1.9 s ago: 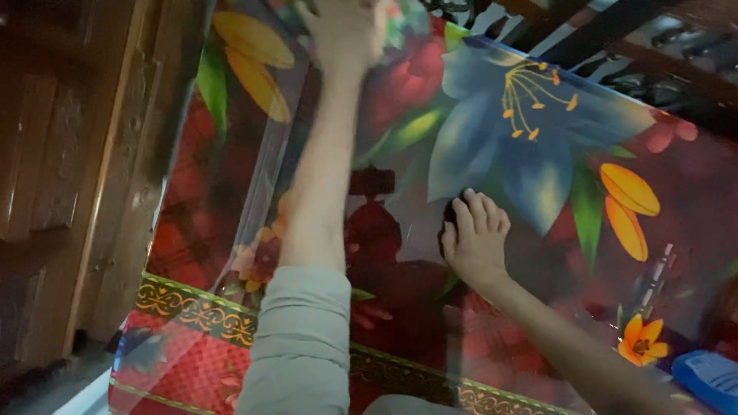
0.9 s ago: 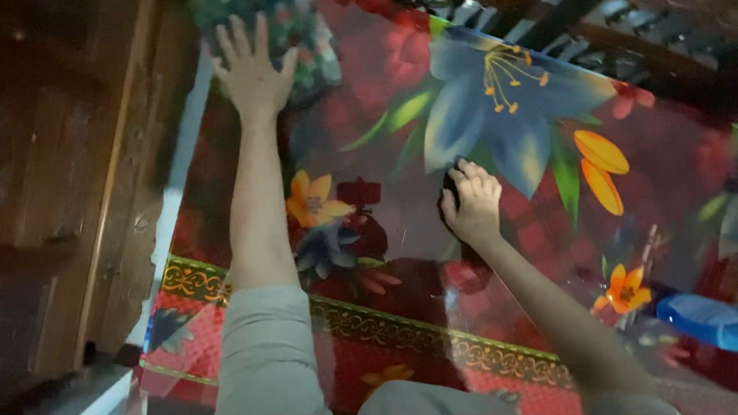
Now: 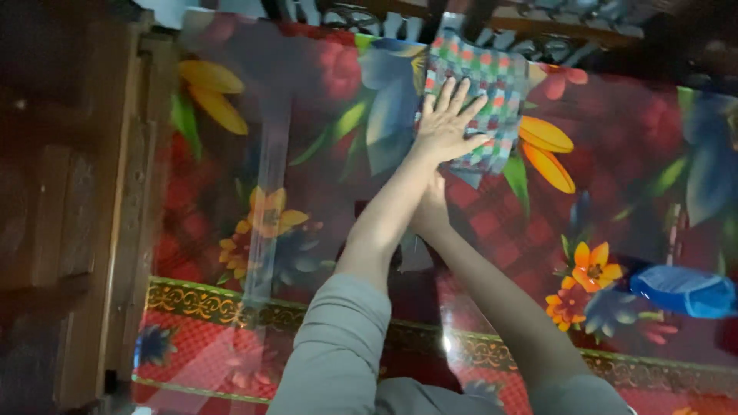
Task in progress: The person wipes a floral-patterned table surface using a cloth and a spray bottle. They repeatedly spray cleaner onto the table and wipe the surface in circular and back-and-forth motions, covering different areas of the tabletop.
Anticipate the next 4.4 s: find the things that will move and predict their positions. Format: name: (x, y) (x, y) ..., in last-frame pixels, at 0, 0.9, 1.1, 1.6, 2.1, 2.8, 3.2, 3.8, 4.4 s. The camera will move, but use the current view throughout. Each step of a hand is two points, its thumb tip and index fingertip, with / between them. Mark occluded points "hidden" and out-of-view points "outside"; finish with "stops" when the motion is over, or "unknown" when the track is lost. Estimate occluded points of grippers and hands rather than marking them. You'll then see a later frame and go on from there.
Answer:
multicolored checkered cloth: (475, 101) (299, 96) (406, 99) (598, 116) (395, 82) (388, 118) (535, 159) (319, 147) (311, 153)
left hand: (490, 133)/(481, 90) (342, 121)/(301, 95) (440, 138)/(409, 103) (609, 169)/(602, 123) (416, 112)/(397, 75) (426, 139)/(392, 113) (553, 212)/(543, 172) (351, 169)/(326, 140) (352, 171)/(316, 155)
right hand: (399, 192)/(408, 172) (558, 185)/(566, 171) (613, 199)/(623, 194) (616, 190)/(635, 182) (619, 184)/(632, 178) (601, 176)/(619, 170) (584, 181)/(607, 171) (581, 171)/(596, 167) (548, 159)/(568, 152)

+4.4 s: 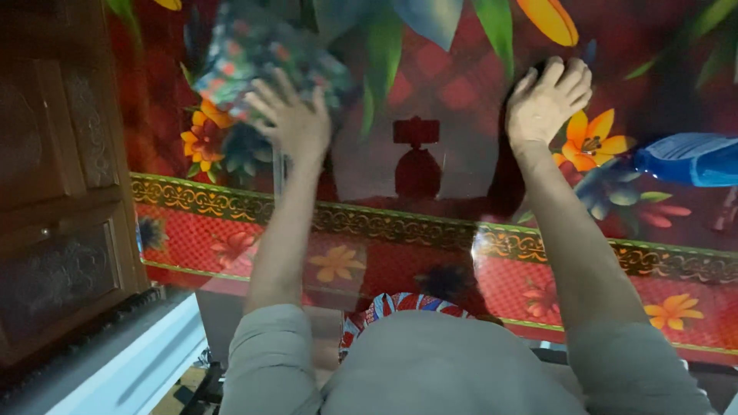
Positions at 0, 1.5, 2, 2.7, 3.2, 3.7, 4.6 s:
multicolored checkered cloth: (271, 69) (184, 109) (286, 139) (331, 180) (196, 194) (261, 204) (282, 168)
left hand: (319, 91)/(276, 72) (228, 104)/(183, 97) (335, 157)/(296, 138) (231, 257)/(197, 252) (223, 246)/(202, 238) stops
right hand: (533, 72)/(555, 63) (487, 60)/(503, 51) (405, 57)/(419, 47) (332, 190)/(318, 164) (184, 193)/(165, 161) (262, 228)/(259, 188) (276, 183)/(269, 146)

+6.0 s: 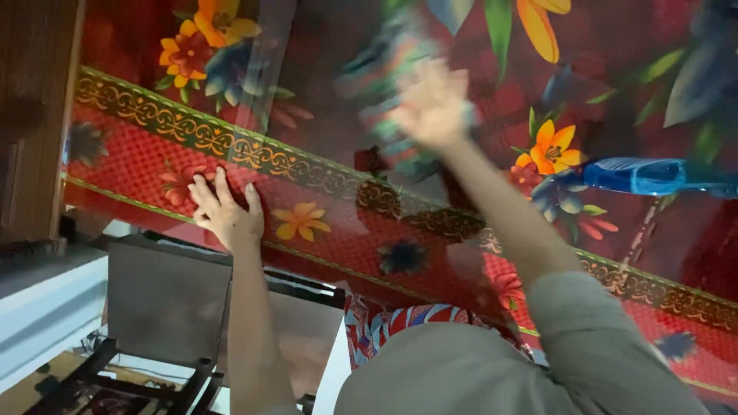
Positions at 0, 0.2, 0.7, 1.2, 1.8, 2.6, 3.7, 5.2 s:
multicolored checkered cloth: (404, 95) (545, 55) (362, 112) (505, 121) (436, 177) (403, 182) (461, 219) (404, 231)
left hand: (249, 185)/(220, 170) (248, 183)/(219, 169) (252, 186)/(223, 171) (240, 177)/(210, 162) (243, 163)/(213, 149) (254, 158)/(224, 142) (259, 156)/(228, 139) (443, 187)/(437, 130)
right hand: (396, 113)/(401, 77) (530, 60)/(559, 36) (359, 126)/(371, 96) (485, 125)/(517, 100) (416, 201)/(432, 171) (410, 191)/(420, 179) (451, 222)/(472, 220) (399, 232)/(416, 211)

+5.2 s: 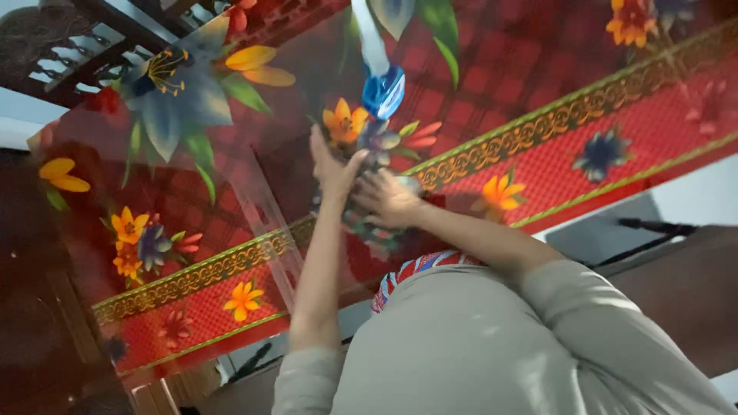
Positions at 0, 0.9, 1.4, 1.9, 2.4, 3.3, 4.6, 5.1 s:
multicolored checkered cloth: (371, 212) (282, 180) (322, 65) (331, 82) (207, 81) (321, 18) (276, 30) (93, 51)
blue spray bottle with white nozzle: (378, 71) (170, 181) (146, 178) (120, 156) stops
left hand: (367, 155)/(315, 127) (217, 168)/(187, 176) (220, 173)/(181, 182) (204, 157)/(162, 178) (201, 155)/(160, 173) (192, 152)/(157, 169) (179, 151)/(149, 171) (179, 150)/(142, 166)
right hand: (368, 216)/(367, 190) (281, 195)/(265, 172) (322, 89)/(315, 57) (320, 111)/(316, 75) (220, 104)/(203, 76) (314, 35)/(316, 10) (274, 58)/(272, 30) (97, 68)/(76, 49)

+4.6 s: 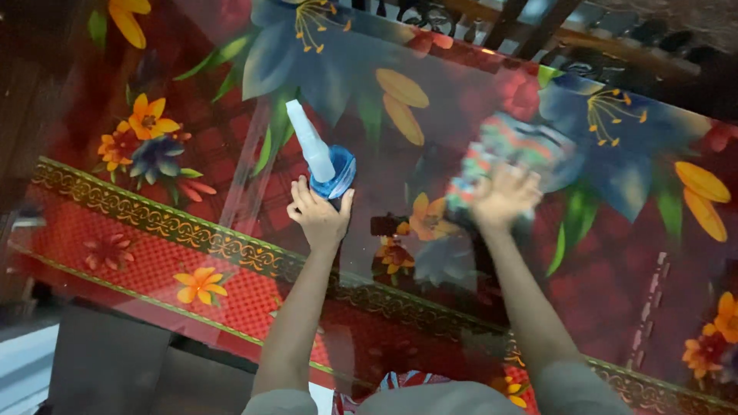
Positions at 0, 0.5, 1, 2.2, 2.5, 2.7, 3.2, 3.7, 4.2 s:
multicolored checkered cloth: (507, 165) (360, 63) (513, 90) (444, 121) (438, 74) (431, 102) (507, 253) (613, 98) (407, 135)
left hand: (352, 191)/(309, 184) (351, 189)/(308, 177) (342, 191)/(307, 192) (343, 191)/(299, 181) (343, 193)/(298, 184) (339, 191)/(295, 191) (336, 189)/(290, 185) (339, 185)/(296, 182) (335, 191)/(286, 186)
right hand: (484, 179)/(504, 161) (348, 74)/(347, 48) (504, 91)/(520, 69) (428, 142)/(437, 114) (421, 82)/(431, 57) (414, 116)/(423, 90) (503, 269)/(512, 259) (596, 97)/(630, 93) (397, 158)/(403, 134)

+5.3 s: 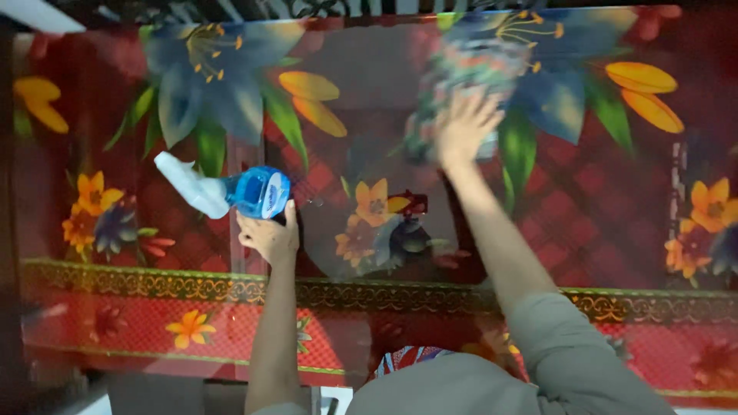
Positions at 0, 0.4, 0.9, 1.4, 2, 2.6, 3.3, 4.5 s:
multicolored checkered cloth: (467, 101) (428, 213) (428, 213) (469, 89) (532, 157) (468, 76) (547, 170) (581, 106)
left hand: (294, 205)/(242, 211) (282, 193)/(233, 190) (404, 231)/(374, 203) (500, 89)/(472, 52) (543, 174)/(546, 138) (495, 80)/(476, 40) (557, 190)/(568, 153) (591, 124)/(594, 86)
right hand: (442, 113)/(460, 94) (516, 203)/(523, 191) (650, 216)/(674, 226) (656, 207)/(680, 213) (658, 206)/(680, 214) (659, 202)/(685, 207) (657, 199)/(680, 204) (661, 191)/(686, 196)

